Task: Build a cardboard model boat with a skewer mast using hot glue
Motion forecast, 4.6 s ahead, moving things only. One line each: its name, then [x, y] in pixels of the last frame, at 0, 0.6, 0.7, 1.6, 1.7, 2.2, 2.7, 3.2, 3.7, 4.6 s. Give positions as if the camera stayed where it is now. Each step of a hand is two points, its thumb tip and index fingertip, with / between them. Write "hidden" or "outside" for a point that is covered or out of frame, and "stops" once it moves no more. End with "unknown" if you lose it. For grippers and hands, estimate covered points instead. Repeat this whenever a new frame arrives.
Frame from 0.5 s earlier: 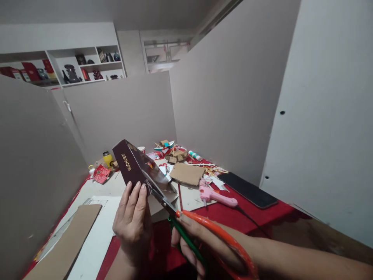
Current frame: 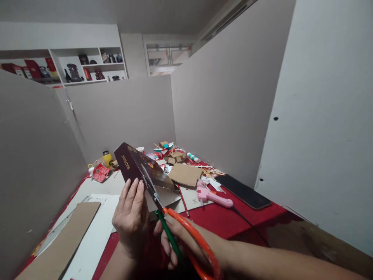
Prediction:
dark maroon cardboard box: [144, 174] [140, 177] [141, 180] [123, 174] [123, 173] [121, 173] [122, 175] [126, 176] [122, 176] [124, 178]
scissors with orange and green handles: [166, 215] [159, 212] [158, 212] [178, 231] [175, 229] [178, 230] [175, 221] [172, 229] [171, 233] [177, 222]
left hand: [140, 198]/[144, 183] [136, 202]/[137, 188] [136, 200]/[131, 183] [125, 199]/[106, 187] [127, 201]/[108, 188] [128, 203]/[110, 188] [127, 206]/[111, 188] [131, 199]/[116, 184] [129, 204]/[119, 187] [132, 209]/[129, 187]
right hand: [164, 213]/[158, 238] [157, 210]/[156, 233] [155, 217]/[161, 232] [190, 233]/[178, 269] [185, 231]/[176, 268] [180, 229]/[183, 262] [176, 208]/[182, 261] [172, 233]/[187, 260] [172, 237]/[177, 264] [174, 224]/[187, 249]

